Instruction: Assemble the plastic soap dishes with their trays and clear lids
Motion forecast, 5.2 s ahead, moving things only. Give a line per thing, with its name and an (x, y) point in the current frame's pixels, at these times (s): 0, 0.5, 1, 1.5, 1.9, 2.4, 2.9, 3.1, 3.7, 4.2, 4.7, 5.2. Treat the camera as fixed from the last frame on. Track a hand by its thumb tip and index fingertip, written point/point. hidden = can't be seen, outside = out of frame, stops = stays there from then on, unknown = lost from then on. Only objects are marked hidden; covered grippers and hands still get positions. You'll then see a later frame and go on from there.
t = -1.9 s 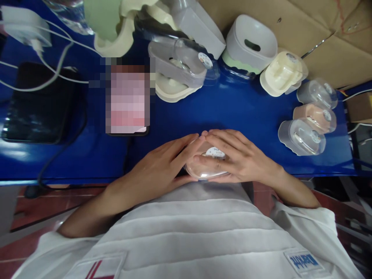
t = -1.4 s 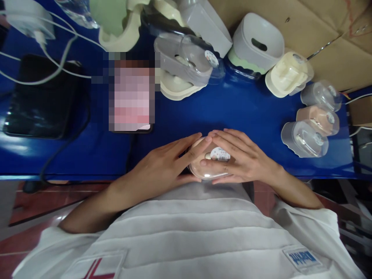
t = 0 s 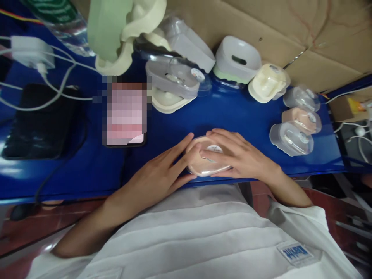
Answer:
pink soap dish with clear lid: (209, 156) (363, 105) (325, 139) stops
gray slotted soap dish: (173, 78) (173, 78) (173, 78) (173, 78) (191, 105) (205, 101) (209, 111) (212, 125) (210, 130) (207, 131) (208, 125) (207, 127)
cream soap dish tray: (172, 99) (172, 99) (172, 99) (171, 95) (199, 125) (203, 124) (206, 139) (209, 145) (210, 135) (208, 133) (209, 128) (208, 128)
clear lid with sticker: (193, 76) (193, 76) (193, 76) (193, 76) (207, 94) (230, 92) (249, 108) stops
left hand: (195, 175)/(203, 144) (194, 174)/(202, 151) (191, 168)/(196, 156) (179, 126)/(180, 104) (196, 147)/(200, 141) (183, 129)/(187, 130) (197, 151)/(212, 139) (197, 147)/(206, 141) (199, 150)/(196, 147) (199, 150)/(199, 137) (199, 144)/(203, 119) (196, 144)/(201, 123)
right hand: (212, 173)/(198, 154) (324, 122)/outside (314, 136)/(330, 128) (210, 123)/(200, 101) (207, 118)/(203, 87) (226, 118)/(212, 102) (221, 131)/(211, 122) (222, 149)/(210, 140) (225, 150)/(213, 143) (220, 152)/(211, 125) (222, 144)/(214, 116) (221, 144)/(211, 126)

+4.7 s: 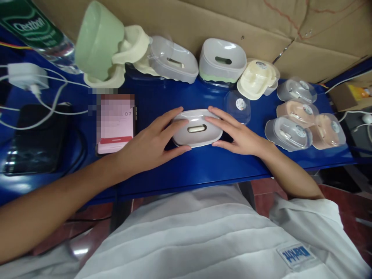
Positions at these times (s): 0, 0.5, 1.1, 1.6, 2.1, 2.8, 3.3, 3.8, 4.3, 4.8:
clear lid with sticker: (237, 107) (237, 107) (237, 107) (229, 108) (212, 107) (196, 125) (197, 126) (198, 123) (198, 123) (200, 119)
left hand: (188, 148)/(190, 122) (187, 148)/(190, 127) (187, 148)/(190, 128) (182, 146)/(187, 128) (189, 149)/(182, 107) (188, 146)/(187, 117) (188, 146)/(185, 119) (129, 77)/(110, 37) (147, 93)/(141, 66) (164, 113)/(166, 97)
right hand: (213, 146)/(202, 118) (213, 146)/(201, 128) (216, 140)/(205, 125) (224, 125)/(223, 106) (229, 115)/(224, 104) (212, 147)/(205, 130) (210, 145)/(202, 129) (212, 145)/(207, 114) (215, 136)/(210, 109) (210, 139)/(201, 115)

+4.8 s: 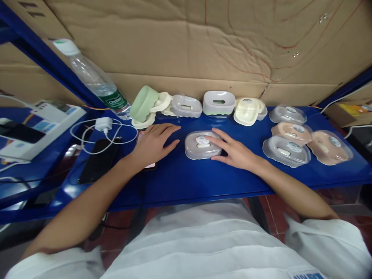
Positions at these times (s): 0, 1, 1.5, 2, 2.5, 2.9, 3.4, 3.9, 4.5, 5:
gray slotted soap dish: (203, 146) (230, 142) (297, 113) stops
cream soap dish tray: (203, 146) (231, 143) hidden hidden hidden hidden hidden hidden hidden hidden
clear lid with sticker: (203, 142) (231, 137) (298, 109) stops
cream soap dish tray: (247, 112) (247, 112) (247, 112) (246, 110) (216, 140) (212, 141) stops
clear lid with sticker: (249, 105) (249, 105) (249, 105) (248, 104) (247, 119) (240, 129) (241, 132) stops
cream soap dish tray: (260, 107) (260, 107) (260, 107) (260, 107) (260, 107) (260, 107) (247, 107) (195, 145) (190, 150) (196, 165)
gray slotted soap dish: (263, 113) (263, 113) (263, 113) (263, 113) (263, 113) (263, 113) (263, 113) (263, 113) (246, 113) (232, 117)
left hand: (177, 139)/(180, 129) (183, 151)/(185, 148) (184, 154)/(187, 151) (183, 152)/(186, 150) (184, 153)/(189, 149) (191, 168)/(204, 158) (190, 165)/(202, 155) (184, 151)/(188, 151) (190, 166)/(188, 155) (188, 183)/(195, 173)
right hand: (213, 158)/(204, 139) (233, 154)/(227, 129) (293, 113)/(313, 103) (251, 122)/(254, 115) (216, 153)/(212, 150) (238, 130)/(237, 123) (252, 116)/(251, 116) (213, 151)/(208, 144) (248, 118)/(247, 115) (237, 124)/(235, 121)

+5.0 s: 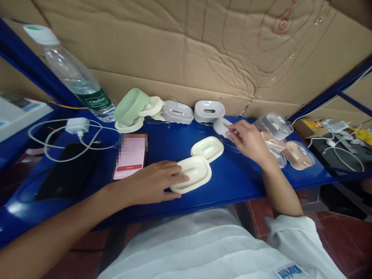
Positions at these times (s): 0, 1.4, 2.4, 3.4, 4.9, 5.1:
clear lid with sticker: (232, 142) (232, 142) (232, 138) (196, 160) (237, 126) (235, 125)
cream soap dish tray: (191, 174) (192, 168) (194, 160) (191, 164) (238, 135) (235, 132)
gray slotted soap dish: (224, 127) (194, 158) (192, 160) (194, 166) (236, 129) (234, 128)
left hand: (178, 192)/(186, 182) (183, 176)/(191, 164) (180, 174)/(187, 164) (186, 183)/(185, 142) (180, 167)/(188, 152) (180, 167)/(187, 157)
right hand: (227, 134)/(225, 131) (198, 174)/(192, 168) (216, 147)/(213, 134) (206, 173)/(196, 156) (232, 138)/(239, 119) (231, 136)/(239, 119)

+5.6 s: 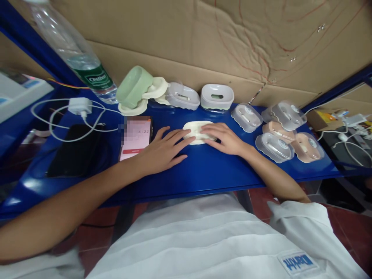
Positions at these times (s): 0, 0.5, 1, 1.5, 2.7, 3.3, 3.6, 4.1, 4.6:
cream soap dish tray: (199, 133) (199, 136) (199, 137) (198, 144) (196, 137) (195, 138) stops
gray slotted soap dish: (217, 97) (222, 100) (215, 105) (198, 135) (195, 136) (195, 137) (195, 140) stops
green slotted soap dish: hidden (213, 110) (210, 118) (214, 112) stops
clear lid with sticker: (175, 88) (175, 88) (175, 88) (175, 88) (175, 88) (172, 88) (181, 88) (212, 119) (212, 120)
left hand: (185, 153)/(194, 141) (185, 154)/(193, 148) (185, 155)/(190, 148) (186, 150)/(192, 137) (186, 153)/(192, 146) (186, 154)/(189, 150) (185, 154)/(189, 150) (185, 155)/(186, 147) (184, 153)/(190, 133)
right hand: (207, 138)/(199, 130) (225, 114)/(222, 106) (222, 121)/(217, 116) (205, 145)/(199, 141) (205, 147)/(197, 141) (165, 101)/(164, 79) (174, 90)/(177, 76) (215, 132)/(219, 113) (213, 132)/(216, 115)

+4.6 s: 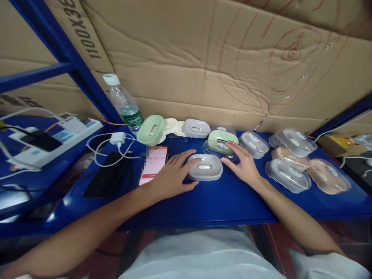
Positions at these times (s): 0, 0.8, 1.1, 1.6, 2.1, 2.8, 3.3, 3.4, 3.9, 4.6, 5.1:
cream soap dish tray: (204, 167) (204, 167) (204, 167) (204, 167) (204, 167) (201, 166) (201, 166) (202, 165) (258, 139) (268, 137) (262, 134)
gray slotted soap dish: (205, 167) (205, 167) (205, 167) (205, 167) (205, 167) (201, 165) (201, 166) (202, 165) (267, 131) (210, 158) (198, 170)
clear lid with sticker: (219, 148) (213, 155) (213, 156) (211, 156) (209, 158) (203, 162) (202, 162) (203, 162) (268, 128) (213, 154) (200, 167)
left hand: (194, 178)/(199, 160) (154, 141)/(150, 142) (152, 140)/(147, 141) (163, 145)/(154, 144) (169, 149)/(159, 145) (188, 163)/(188, 151) (194, 176)/(200, 161) (195, 175)/(200, 160) (192, 172)/(197, 169) (198, 179)/(205, 160) (196, 183)/(200, 164)
right hand: (221, 159)/(223, 143) (217, 167)/(218, 149) (217, 167)/(217, 149) (217, 168)/(217, 150) (215, 172)/(214, 153) (208, 180)/(203, 157) (208, 180)/(202, 157) (211, 178)/(204, 157) (262, 139)/(275, 124) (221, 172)/(217, 148) (254, 137)/(259, 129)

